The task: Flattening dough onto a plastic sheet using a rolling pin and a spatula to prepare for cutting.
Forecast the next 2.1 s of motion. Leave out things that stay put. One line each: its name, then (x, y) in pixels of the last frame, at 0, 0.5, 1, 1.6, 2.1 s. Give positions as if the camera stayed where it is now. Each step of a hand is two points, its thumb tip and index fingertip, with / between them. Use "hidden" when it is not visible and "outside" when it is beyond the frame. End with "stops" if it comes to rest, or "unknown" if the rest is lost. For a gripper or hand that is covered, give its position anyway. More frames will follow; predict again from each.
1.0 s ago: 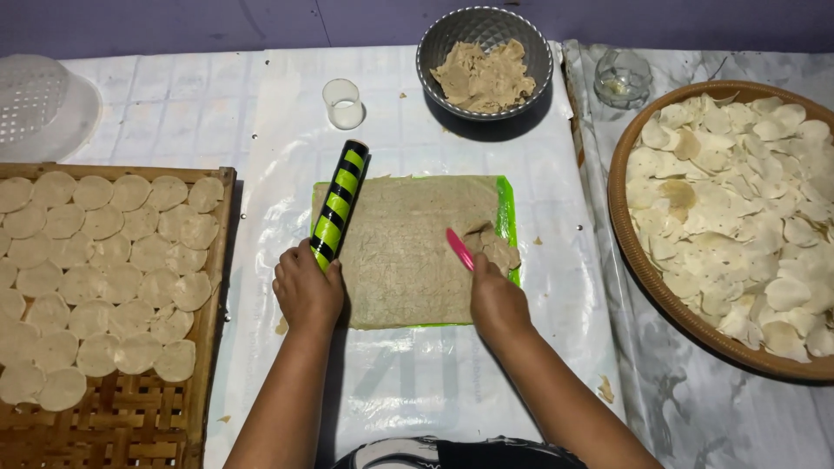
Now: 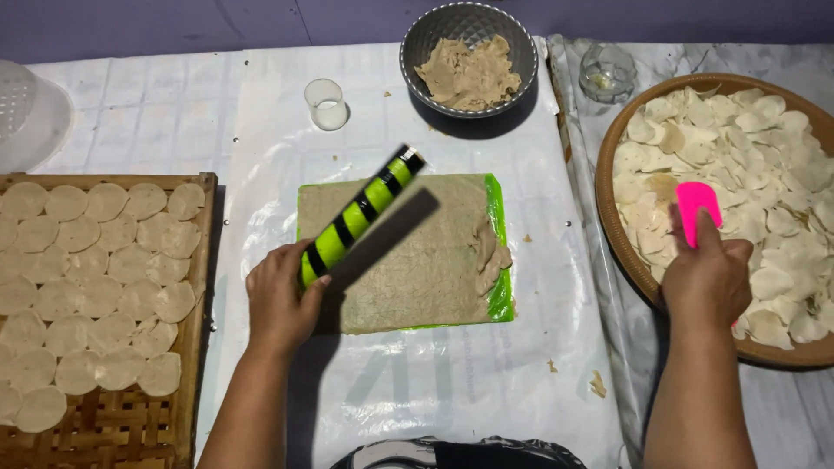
green and black striped rolling pin: (354, 221) (478, 256) (477, 228) (479, 256) (477, 306)
pink spatula: (704, 237) (761, 258) stops
left hand: (326, 279)/(308, 241) (448, 272)/(455, 235) (447, 197)/(438, 161) (439, 202)/(422, 172) (446, 316)/(433, 277)
right hand: (694, 227)/(701, 247) (508, 259)/(520, 232) (499, 187)/(511, 156) (518, 195)/(536, 169) (513, 303)/(517, 260)

